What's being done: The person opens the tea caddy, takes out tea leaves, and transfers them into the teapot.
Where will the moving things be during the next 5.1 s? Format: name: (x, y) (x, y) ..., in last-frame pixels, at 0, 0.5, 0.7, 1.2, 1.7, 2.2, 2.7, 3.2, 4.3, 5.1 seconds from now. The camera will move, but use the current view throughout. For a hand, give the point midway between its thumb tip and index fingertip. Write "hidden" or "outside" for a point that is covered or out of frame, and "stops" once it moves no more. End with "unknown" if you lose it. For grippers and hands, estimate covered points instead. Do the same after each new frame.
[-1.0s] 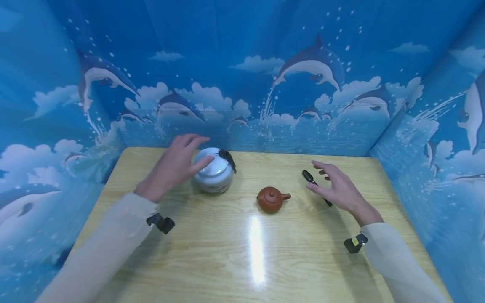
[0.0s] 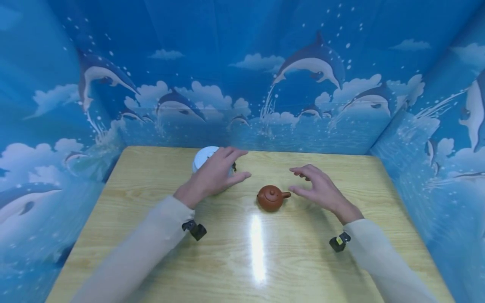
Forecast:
small brown clay teapot lid: (271, 194) (271, 194) (271, 194) (271, 194) (271, 193) (271, 194) (273, 192) (278, 196) (290, 221) (290, 223)
left hand: (248, 163) (261, 178) (262, 182) (263, 191) (265, 196) unknown
right hand: (289, 180) (282, 184) (279, 185) (273, 189) (272, 192) (271, 192) (273, 192) (279, 196) (291, 221) (290, 221)

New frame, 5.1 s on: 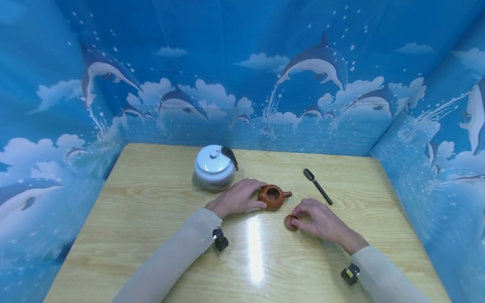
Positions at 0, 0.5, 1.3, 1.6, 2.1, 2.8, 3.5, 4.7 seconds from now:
right hand: (291, 220) (289, 208) (269, 184) (261, 176) (250, 167) (234, 156) (220, 155) (213, 157)

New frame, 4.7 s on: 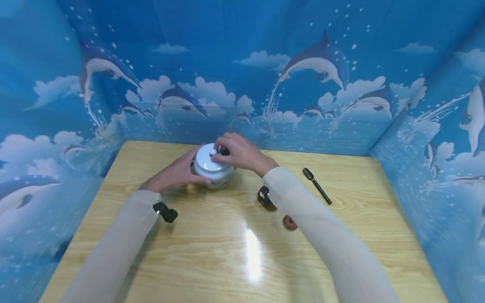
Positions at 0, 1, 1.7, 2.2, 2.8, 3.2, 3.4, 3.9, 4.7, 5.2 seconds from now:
white tea caddy lid with dark tassel: (211, 157) (211, 157) (211, 154) (211, 162) (218, 175) (221, 183) (222, 188) (224, 202) (219, 214) (219, 216)
right hand: (213, 155) (208, 154) (210, 151) (212, 159) (218, 172) (220, 181) (221, 186) (222, 201) (218, 213) (217, 214)

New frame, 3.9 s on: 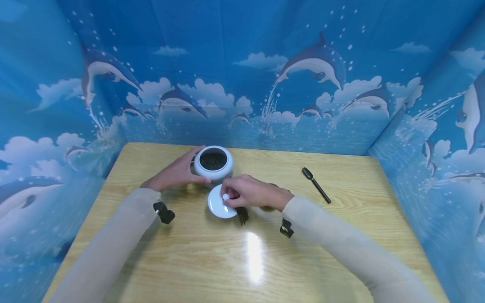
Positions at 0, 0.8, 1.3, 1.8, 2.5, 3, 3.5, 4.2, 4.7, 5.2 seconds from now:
white tea caddy lid with dark tassel: (224, 201) (219, 214) stops
right hand: (222, 200) (218, 213) (217, 214) (228, 202) (265, 181) (292, 172) (311, 178) (319, 190) (320, 189) (324, 189)

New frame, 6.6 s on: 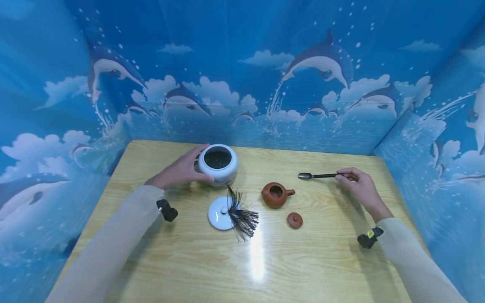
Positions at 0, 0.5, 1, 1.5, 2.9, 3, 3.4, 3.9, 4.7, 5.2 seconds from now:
black tea scoop: (321, 176) (321, 171) (311, 158) (292, 151) (240, 147) (239, 147) (235, 148) (233, 150) (231, 155) (233, 154)
right hand: (336, 173) (337, 166) (329, 153) (310, 142) (251, 139) (249, 139) (239, 144) (234, 146) (231, 153) (232, 153)

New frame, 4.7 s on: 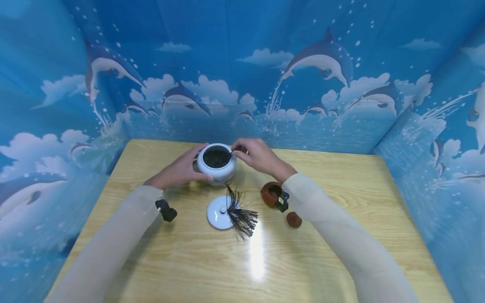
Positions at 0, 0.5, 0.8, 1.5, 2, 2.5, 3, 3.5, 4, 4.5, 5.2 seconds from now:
black tea scoop: (230, 154) (232, 153) (233, 152) (237, 151) (247, 148) (268, 148) (285, 156) (296, 169) (296, 182) stops
right hand: (230, 152) (231, 153) (235, 150) (245, 146) (261, 143) (282, 144) (299, 152) (311, 164) (310, 175) (309, 179) (301, 180)

